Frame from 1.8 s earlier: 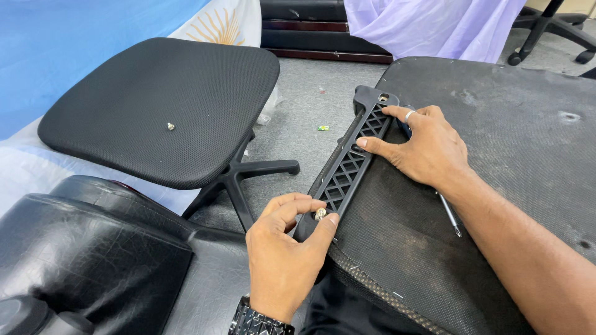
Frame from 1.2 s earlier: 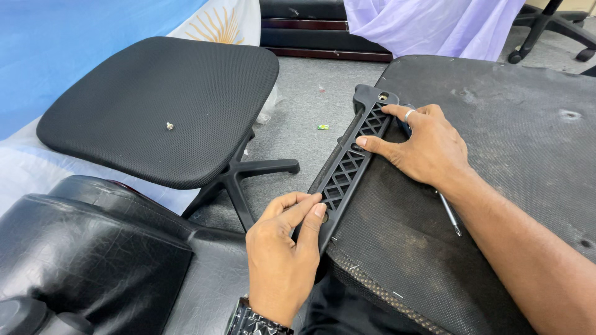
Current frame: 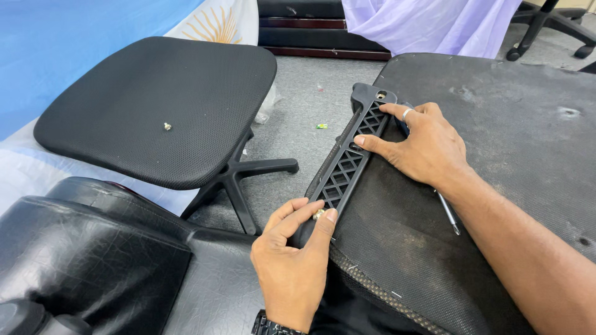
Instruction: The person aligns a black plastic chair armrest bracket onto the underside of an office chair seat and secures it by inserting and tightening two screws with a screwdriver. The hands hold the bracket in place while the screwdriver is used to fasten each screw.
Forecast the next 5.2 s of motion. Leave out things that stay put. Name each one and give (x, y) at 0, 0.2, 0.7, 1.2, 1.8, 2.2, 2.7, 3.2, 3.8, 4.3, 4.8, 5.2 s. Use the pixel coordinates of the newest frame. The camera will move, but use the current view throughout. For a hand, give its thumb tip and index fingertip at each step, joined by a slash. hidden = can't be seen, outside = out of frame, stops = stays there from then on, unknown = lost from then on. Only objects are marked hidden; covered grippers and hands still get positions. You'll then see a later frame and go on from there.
black plastic lattice armrest bracket: (346, 162) (346, 162) (347, 163) (347, 163) (347, 162) (347, 163) (345, 165) (344, 167) (343, 169) (343, 167) (340, 172) (324, 159)
brass-colored screw: (319, 214) (318, 214) (320, 215) (320, 214) (319, 214) (321, 213) (318, 216) (318, 216) (318, 212) (318, 208) (319, 158) (344, 162)
black-handled screwdriver: (433, 185) (433, 185) (433, 185) (433, 185) (433, 185) (433, 185) (431, 178) (421, 158) stops
left hand: (331, 213)/(317, 200) (328, 214)/(316, 204) (330, 214)/(316, 204) (328, 214)/(314, 205) (329, 214)/(315, 206) (329, 213)/(318, 212) (345, 231)/(302, 196) (343, 232)/(304, 198) (346, 232)/(307, 201) (345, 233)/(307, 201) (338, 230)/(307, 195) (303, 223)/(290, 184)
right hand: (357, 144)/(386, 110) (357, 144)/(386, 109) (358, 146)/(387, 111) (358, 144)/(387, 109) (359, 144)/(388, 110) (358, 145)/(387, 109) (366, 137)/(388, 111) (388, 114)/(396, 98) (317, 227)/(340, 211) (328, 215)/(319, 202) (327, 151)/(324, 142) (347, 156)/(341, 147)

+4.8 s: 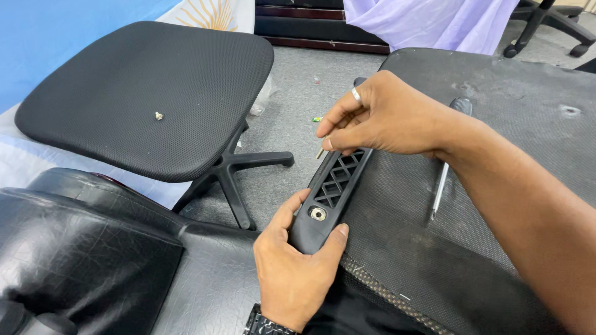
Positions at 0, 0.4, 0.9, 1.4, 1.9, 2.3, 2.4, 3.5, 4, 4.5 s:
black plastic lattice armrest bracket: (343, 166) (326, 152) (324, 151) (322, 152) (337, 167) (341, 168) (342, 167) (345, 162) stops
brass-colored screw: (321, 151) (347, 156) (323, 204) (323, 211) (327, 167) (328, 175) (326, 186) (320, 212) stops
left hand: (341, 225)/(308, 189) (304, 218)/(290, 177) (302, 218)/(288, 175) (302, 219)/(289, 175) (328, 231)/(302, 189) (341, 233)/(308, 195) stops
right hand: (330, 144)/(327, 134) (352, 149)/(344, 140) (329, 205)/(315, 192) (332, 211)/(315, 202) (337, 169)/(333, 154) (336, 177)/(328, 160) (334, 186)/(322, 171) (328, 220)/(315, 206) (332, 221)/(319, 210) (332, 210)/(313, 205)

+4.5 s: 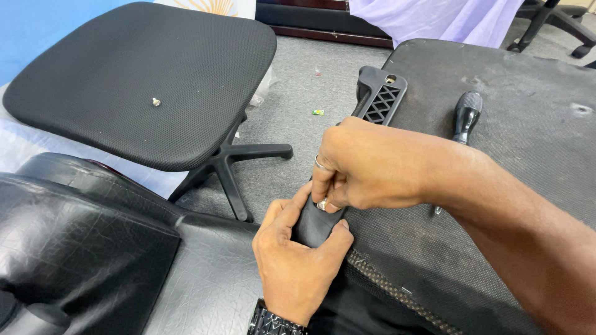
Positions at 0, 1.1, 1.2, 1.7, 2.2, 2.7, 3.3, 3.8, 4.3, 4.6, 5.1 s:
left hand: (341, 224)/(311, 185) (340, 220)/(310, 182) (340, 221)/(310, 183) (343, 219)/(309, 183) (347, 220)/(310, 187) (349, 214)/(312, 182) (344, 214)/(311, 181) stops
right hand: (334, 204)/(314, 198) (328, 200)/(326, 196) (329, 199)/(325, 195) (330, 204)/(327, 203) (330, 207)/(336, 204) (320, 201)/(343, 201) (316, 205)/(344, 206) (317, 202)/(341, 198) (319, 209)/(335, 206) (330, 212)/(334, 210) (327, 207)/(339, 206)

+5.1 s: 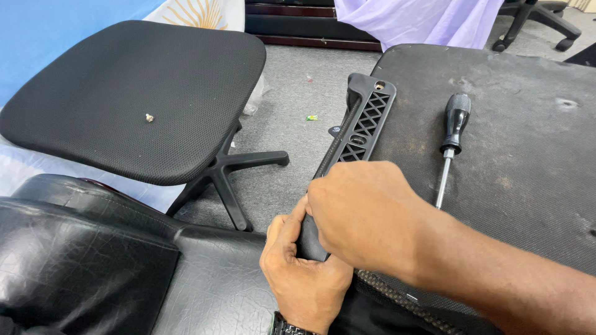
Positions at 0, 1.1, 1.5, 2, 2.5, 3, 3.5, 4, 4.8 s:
black plastic lattice armrest bracket: (348, 161) (338, 169) (327, 159) (332, 158) (334, 158) (337, 160) (343, 164) stops
brass-colored screw: hidden (338, 190) (335, 243) (351, 242) (347, 240) (353, 237) (368, 208) (367, 197) (327, 212)
left hand: (345, 231)/(312, 194) (326, 235)/(301, 197) (299, 227)/(287, 188) (320, 222)/(297, 190) (320, 230)/(302, 191) (328, 238)/(297, 189) (357, 240)/(307, 198) stops
right hand: (329, 222)/(341, 220) (347, 186)/(351, 184) (343, 229)/(326, 224) (358, 236)/(352, 236) (357, 235)/(352, 234) (359, 227)/(354, 230) (371, 201)/(362, 206) (373, 188)/(359, 191) (333, 215)/(315, 207)

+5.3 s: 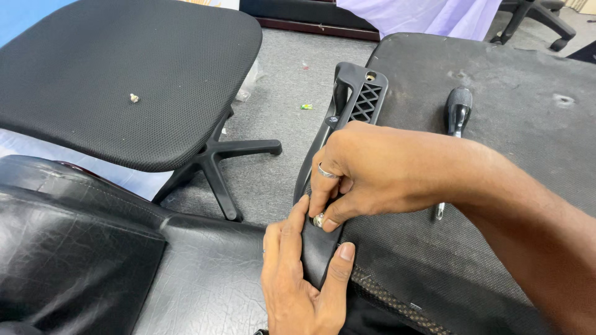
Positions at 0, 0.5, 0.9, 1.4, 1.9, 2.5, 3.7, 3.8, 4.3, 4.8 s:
left hand: (348, 245)/(301, 200) (349, 241)/(303, 198) (353, 241)/(307, 194) stops
right hand: (328, 229)/(316, 217) (328, 225)/(320, 215) (319, 224)/(330, 216) (317, 222)/(347, 207) (310, 213)/(335, 211) (297, 215)/(351, 212) (308, 208)/(344, 215) (305, 226)/(352, 220) (308, 222)/(345, 220) (314, 209)/(338, 212)

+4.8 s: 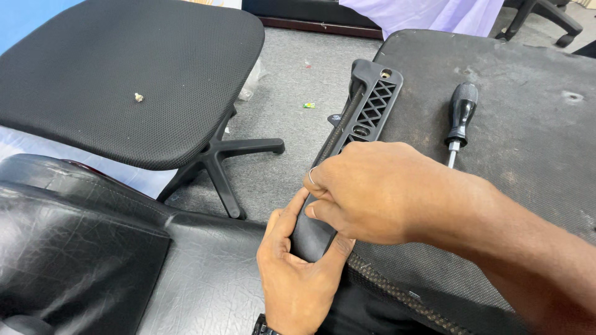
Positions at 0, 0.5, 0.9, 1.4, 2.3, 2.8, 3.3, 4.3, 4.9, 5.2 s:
black plastic lattice armrest bracket: (348, 154) (349, 157) (349, 157) (349, 157) (339, 161) (339, 165) (333, 159) (329, 153) (333, 155) (334, 154)
brass-colored screw: (321, 208) (321, 211) (321, 208) hidden hidden hidden (309, 201) hidden hidden hidden
left hand: (353, 234)/(314, 185) (352, 235)/(314, 189) (351, 236)/(315, 189) (351, 232)/(315, 187) (341, 224)/(305, 187) (339, 225)/(301, 185) (330, 213)/(297, 180) (325, 208)/(290, 172) (327, 210)/(292, 176) (329, 211)/(291, 176)
right hand: (318, 202)/(341, 205) (318, 222)/(338, 213) (313, 221)/(335, 211) (299, 214)/(338, 206) (292, 209)/(326, 199) (299, 211)/(336, 202) (308, 210)/(302, 189) (299, 193)/(312, 191) (301, 196)/(312, 186) (303, 195)/(304, 189)

